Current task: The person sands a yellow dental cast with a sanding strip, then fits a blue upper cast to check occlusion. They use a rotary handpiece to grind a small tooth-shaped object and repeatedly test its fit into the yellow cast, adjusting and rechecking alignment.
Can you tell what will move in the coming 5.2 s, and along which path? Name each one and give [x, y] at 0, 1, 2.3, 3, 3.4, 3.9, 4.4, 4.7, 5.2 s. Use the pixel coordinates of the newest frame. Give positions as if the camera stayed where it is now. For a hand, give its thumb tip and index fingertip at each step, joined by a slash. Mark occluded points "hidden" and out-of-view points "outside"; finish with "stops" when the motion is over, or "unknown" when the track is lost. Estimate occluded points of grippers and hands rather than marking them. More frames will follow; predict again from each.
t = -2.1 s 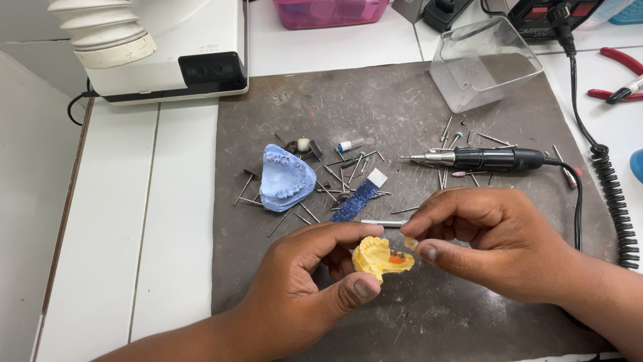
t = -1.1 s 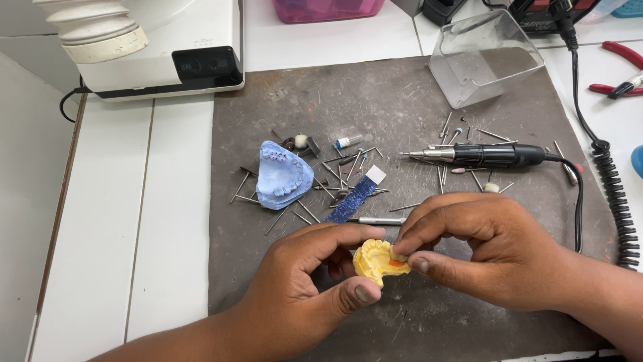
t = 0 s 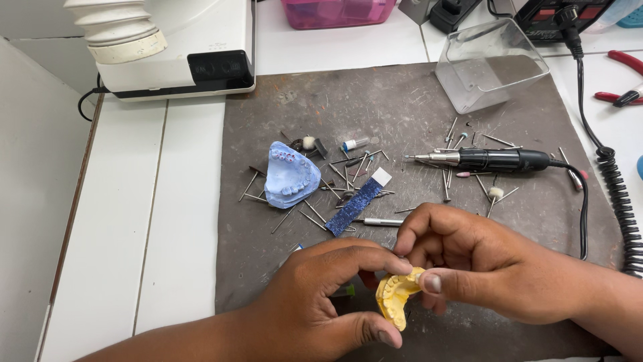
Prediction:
yellow dental cast: [396, 296] [394, 288] [236, 254] [182, 198] [219, 206] [267, 237] [367, 235] [362, 225] [371, 227]
blue dental cast: [290, 175] [290, 175] [290, 175] [290, 175] [295, 162] [454, 129] [466, 185] [443, 221] [437, 226]
small tooth-shaped dental piece: [417, 275] [417, 272] hidden hidden hidden [286, 234] [385, 235] [379, 217] hidden
left hand: [406, 349]/[405, 271] [396, 341]/[401, 266] [203, 231]/[246, 182] [124, 218]/[173, 151] [157, 226]/[213, 158] [223, 264]/[267, 201] [341, 238]/[367, 208] [356, 254]/[364, 203] [375, 264]/[382, 201]
right hand: [426, 277]/[399, 254] [431, 280]/[395, 240] [294, 342]/[251, 284] [280, 270]/[293, 193] [282, 250]/[293, 167] [463, 144]/[456, 140] [524, 148]/[427, 161] [462, 285]/[435, 170] [441, 296]/[421, 184]

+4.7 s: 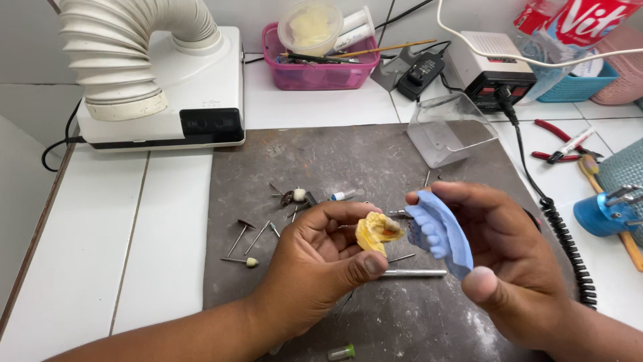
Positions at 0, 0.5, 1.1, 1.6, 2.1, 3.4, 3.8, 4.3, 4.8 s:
yellow dental cast: [377, 232] [387, 233] [397, 239] [396, 243] [388, 243] [392, 251] [390, 248] [432, 250] [433, 256]
blue dental cast: [439, 232] [435, 236] [433, 235] [430, 239] [417, 232] [382, 228] [381, 227] [404, 246] [402, 253]
small tooth-shaped dental piece: [392, 225] hidden hidden hidden hidden hidden hidden [418, 266] [418, 273]
left hand: [376, 257]/[375, 214] [395, 264]/[394, 211] [405, 269]/[399, 216] [405, 274]/[391, 221] [400, 270]/[378, 226] [420, 267]/[405, 193] [425, 267]/[399, 193] [389, 272]/[404, 174] [396, 287]/[408, 184]
right hand: [476, 275]/[439, 185] [459, 287]/[430, 195] [456, 297]/[429, 201] [452, 304]/[430, 209] [442, 285]/[419, 205] [418, 265]/[420, 217] [389, 283]/[409, 235] [433, 295]/[444, 220] [431, 300]/[443, 223]

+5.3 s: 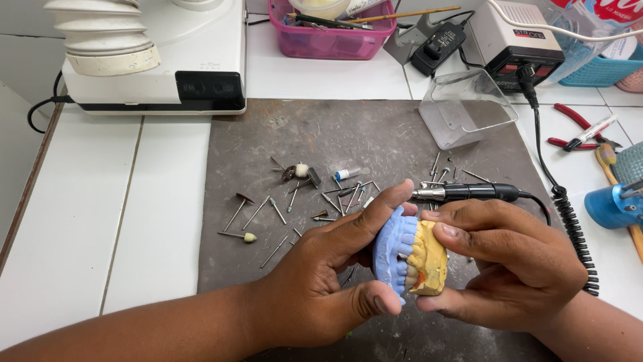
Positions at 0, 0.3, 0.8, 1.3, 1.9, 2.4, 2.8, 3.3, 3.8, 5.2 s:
yellow dental cast: [428, 258] [428, 258] [429, 260] [432, 261] [432, 263] [435, 270] [435, 271] [435, 264] stops
blue dental cast: [394, 252] [394, 255] [394, 252] [397, 258] [397, 256] [400, 266] [401, 267] [400, 259] stops
small tooth-shaped dental piece: [412, 277] [413, 277] [413, 279] [417, 281] [416, 283] [417, 291] [417, 292] [417, 285] stops
left hand: [390, 305]/[404, 183] [394, 311]/[406, 184] [396, 305]/[404, 185] [398, 321]/[409, 188] [398, 313]/[406, 189] [399, 322]/[414, 194] [398, 324]/[410, 198] [395, 315]/[407, 188] [398, 310]/[409, 187] [396, 306]/[405, 186]
right hand: [421, 302]/[441, 225] [430, 306]/[441, 227] [420, 302]/[442, 230] [432, 311]/[445, 228] [426, 305]/[444, 231] [427, 315]/[447, 239] [427, 317]/[447, 240] [428, 310]/[450, 232] stops

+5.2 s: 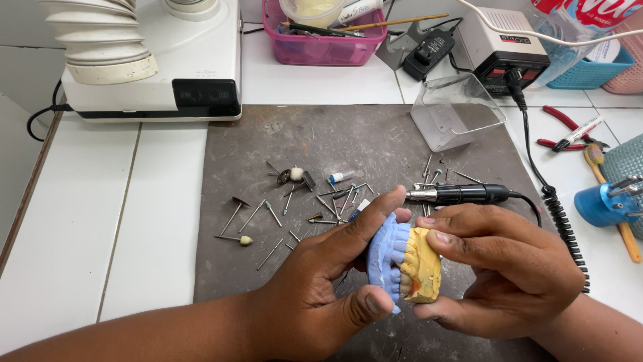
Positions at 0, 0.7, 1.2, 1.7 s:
left hand: [382, 303]/[393, 189] [387, 316]/[394, 192] [393, 320]/[398, 194] [396, 318]/[397, 193]

